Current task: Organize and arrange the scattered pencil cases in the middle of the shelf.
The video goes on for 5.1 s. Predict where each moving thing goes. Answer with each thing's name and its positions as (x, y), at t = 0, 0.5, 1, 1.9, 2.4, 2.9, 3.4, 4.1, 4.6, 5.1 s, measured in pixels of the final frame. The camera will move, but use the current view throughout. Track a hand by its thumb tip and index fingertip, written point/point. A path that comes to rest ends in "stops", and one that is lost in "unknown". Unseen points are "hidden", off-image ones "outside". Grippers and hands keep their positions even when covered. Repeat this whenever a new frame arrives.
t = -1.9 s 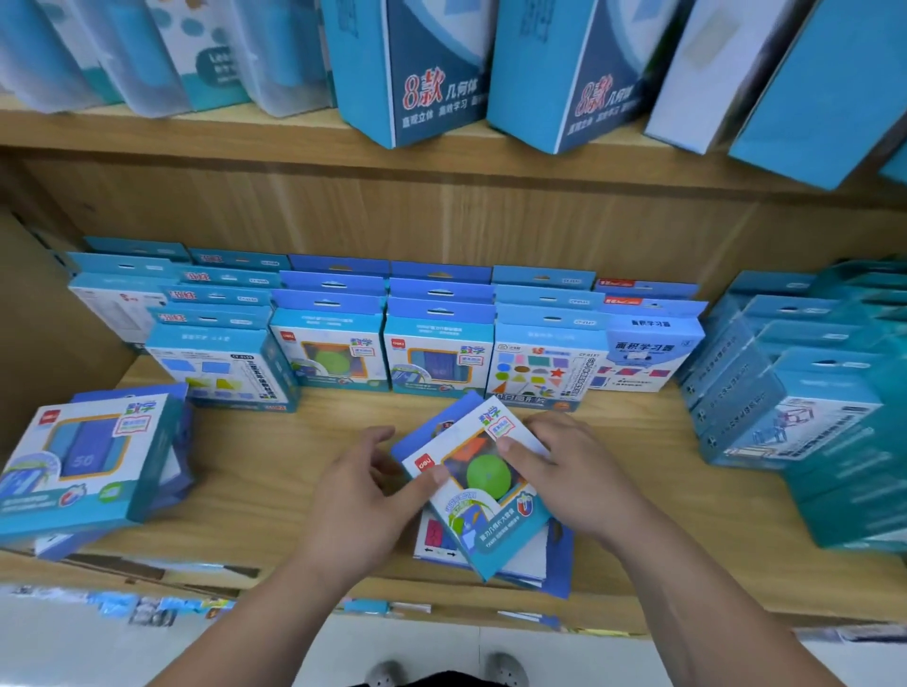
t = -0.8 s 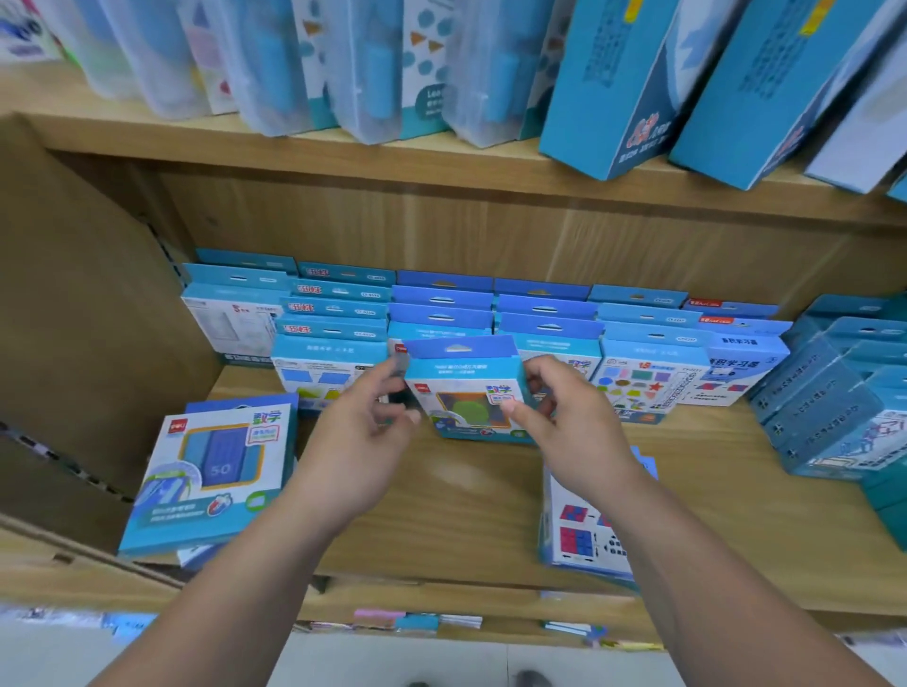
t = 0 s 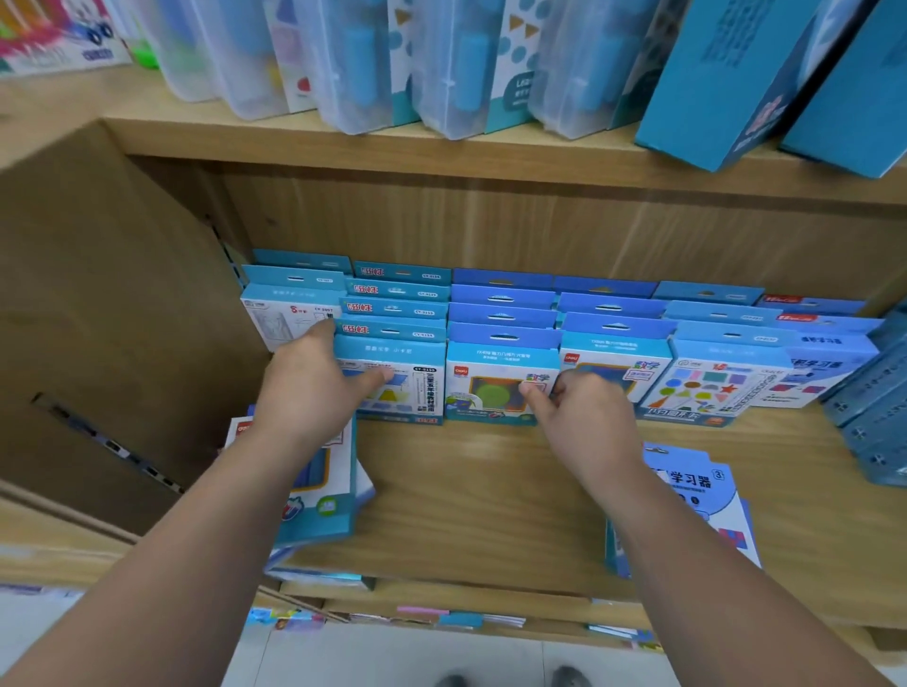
teal math box with blue 50 picture: (315, 479) (315, 479) (291, 475) (644, 347) (668, 384) (621, 388) (609, 384) stops
blue and white area-learning box: (687, 510) (687, 510) (687, 510) (687, 510) (687, 510) (687, 510) (687, 510) (705, 507) (873, 436) (858, 411)
left hand: (388, 367)/(348, 330) (377, 369)/(331, 318) (255, 442)/(245, 419) (537, 357)/(557, 303) (602, 399)/(615, 360) (553, 400)/(538, 361) (540, 417)/(530, 384) (654, 494)/(689, 477) (833, 439)/(877, 395) (866, 437)/(876, 378)
right hand: (524, 378)/(553, 404) (527, 378)/(553, 400) (329, 462)/(359, 440) (662, 358)/(669, 332) (681, 393)/(684, 378) (642, 393)/(665, 421) (647, 401)/(660, 414) (726, 487)/(734, 485) outside (881, 471)/(888, 412)

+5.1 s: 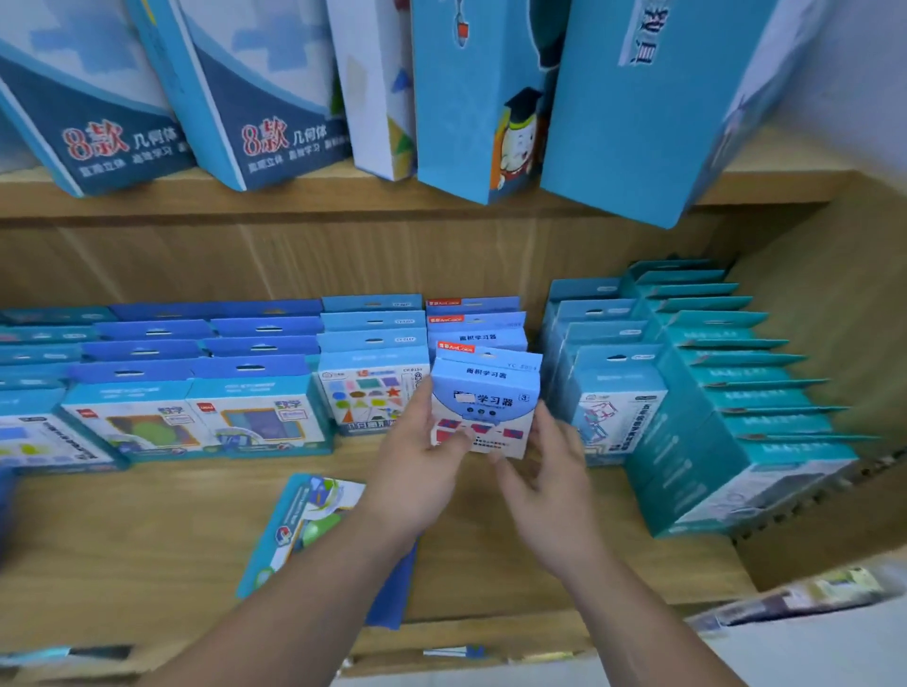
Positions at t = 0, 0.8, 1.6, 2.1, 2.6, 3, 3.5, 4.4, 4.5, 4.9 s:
blue and white area-learning box: (483, 402) (480, 374) stops
teal math box with green circle: (326, 545) (326, 545) (313, 564) (295, 504) (185, 490) (116, 452) (104, 435) (131, 434) stops
left hand: (470, 428)/(469, 370) (453, 410)/(444, 379) (319, 650)/(286, 474) (320, 588)/(257, 482) (186, 538)/(144, 483) (82, 499)/(56, 447) (36, 502)/(28, 426) outside outside outside
right hand: (493, 459)/(511, 400) (474, 436)/(492, 385) (342, 531)/(363, 472) (319, 528)/(358, 457) (231, 497)/(229, 459) (170, 461)/(179, 438) (148, 468)/(134, 425) outside outside outside

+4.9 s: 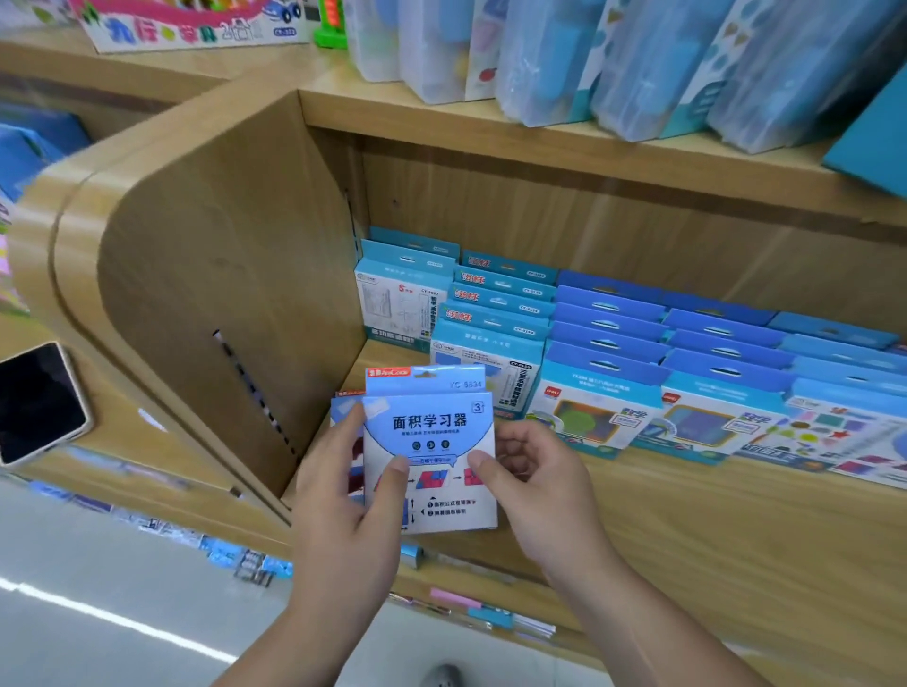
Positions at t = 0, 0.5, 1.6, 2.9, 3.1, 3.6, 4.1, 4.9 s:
blue and white area-learning box: (429, 450) (732, 467) outside outside stops
blue and white area-learning box: (347, 439) (347, 439) (347, 439) (384, 437) (390, 437) (420, 469) (665, 500) outside
left hand: (401, 453)/(380, 406) (692, 463)/(695, 414) outside (386, 457)/(351, 425) (393, 463)/(355, 422) (380, 461)/(376, 438) (655, 509)/(633, 475) outside
right hand: (472, 457)/(486, 443) (798, 495)/(816, 479) outside (463, 477)/(465, 453) (420, 456)/(418, 432) (464, 480)/(456, 460) (742, 526)/(761, 522) outside

